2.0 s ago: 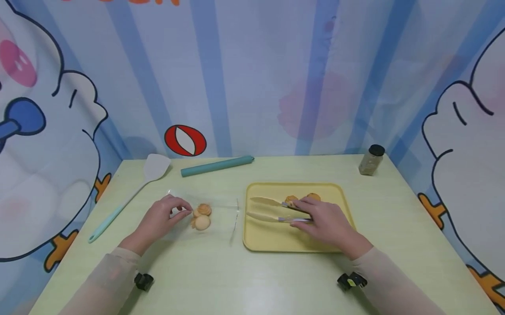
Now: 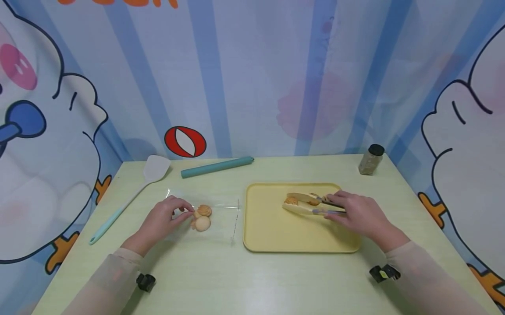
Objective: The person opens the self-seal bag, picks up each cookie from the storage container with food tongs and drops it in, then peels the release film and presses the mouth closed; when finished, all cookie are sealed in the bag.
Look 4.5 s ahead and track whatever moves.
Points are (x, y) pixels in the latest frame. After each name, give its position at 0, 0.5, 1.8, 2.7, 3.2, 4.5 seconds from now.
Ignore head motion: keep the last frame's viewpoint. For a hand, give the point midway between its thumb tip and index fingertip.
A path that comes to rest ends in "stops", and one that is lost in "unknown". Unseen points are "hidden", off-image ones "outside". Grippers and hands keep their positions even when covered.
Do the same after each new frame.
yellow food tongs: (320, 206) (309, 210) (246, 214) (231, 213) (240, 213) (327, 209)
round golden cookie: (291, 201) (280, 205) (218, 213) (203, 213) (212, 218) (212, 218)
right hand: (319, 204) (309, 208) (250, 210) (237, 208) (245, 210) (327, 206)

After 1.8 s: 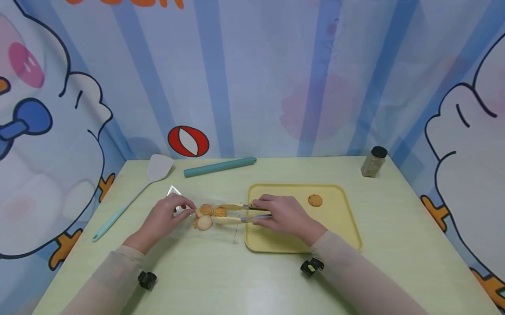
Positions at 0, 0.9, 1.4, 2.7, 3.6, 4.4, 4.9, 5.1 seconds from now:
yellow food tongs: (248, 214) (234, 213) (242, 213) (329, 210) (345, 208) (343, 208) (315, 213) (298, 215)
round golden cookie: (220, 213) (205, 213) (214, 219) stops
round golden cookie: (315, 200) (315, 200) (315, 200) (315, 200) (315, 200) (312, 201) (283, 208) (266, 212)
right hand: (252, 210) (239, 208) (247, 210) (329, 207) (345, 206) (342, 206) (317, 212) (301, 213)

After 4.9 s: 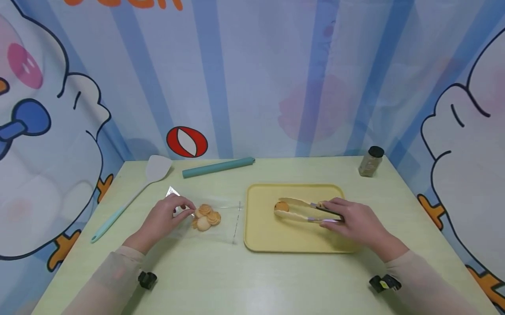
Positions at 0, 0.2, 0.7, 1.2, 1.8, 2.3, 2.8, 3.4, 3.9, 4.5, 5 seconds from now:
yellow food tongs: (313, 213) (296, 215) (270, 217) (251, 213) (234, 212) (234, 213) (255, 217) (307, 214) (359, 206) (394, 213) (397, 218)
round golden cookie: (282, 207) (265, 211) (239, 218) (222, 214) (205, 213) stops
right hand: (316, 211) (300, 213) (274, 214) (256, 209) (241, 209) (241, 209) (260, 213) (308, 211) (356, 205) (387, 212) (391, 218)

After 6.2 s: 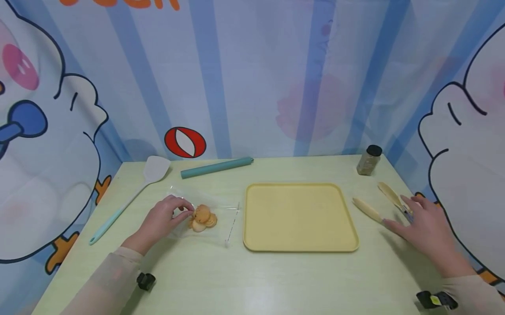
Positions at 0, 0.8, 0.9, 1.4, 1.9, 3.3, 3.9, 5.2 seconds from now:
left hand: (197, 209) (198, 208) (198, 208) (206, 203) (226, 202) (224, 200) stops
right hand: (380, 203) (290, 197) (283, 197) (255, 197) (241, 199) (233, 197) stops

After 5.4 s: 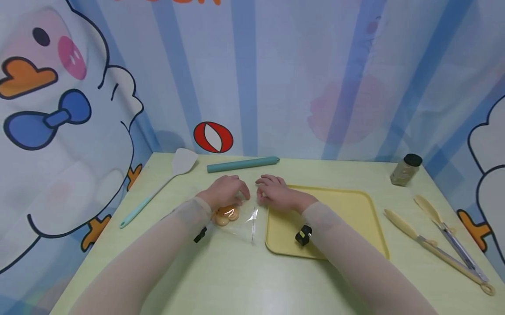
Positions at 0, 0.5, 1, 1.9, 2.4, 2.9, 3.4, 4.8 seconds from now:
thin release film strip: (255, 222) (254, 221) (254, 220) (266, 240) (272, 263) (282, 296) (297, 289) (296, 288)
right hand: (260, 197) (265, 201) (271, 211) (290, 245) (295, 271) (307, 265) (325, 268) (304, 236)

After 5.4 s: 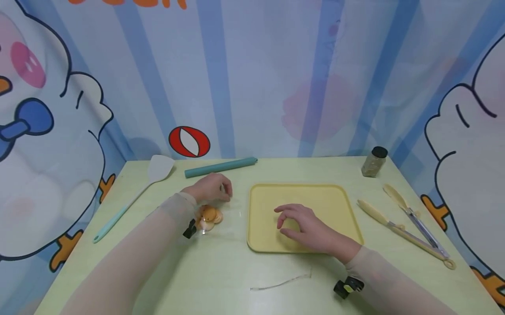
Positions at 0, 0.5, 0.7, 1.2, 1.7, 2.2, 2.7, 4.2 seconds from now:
clear self-seal bag: (211, 217) (210, 218) (208, 219) (202, 221) (197, 223) (197, 223) (198, 222) (208, 198)
left hand: (232, 195) (229, 191) (223, 188) (205, 186) (190, 190) (187, 192) (185, 191) (177, 174)
right hand: (278, 225) (267, 219) (262, 215) (248, 203) (233, 195) (227, 192) (227, 189) (238, 174)

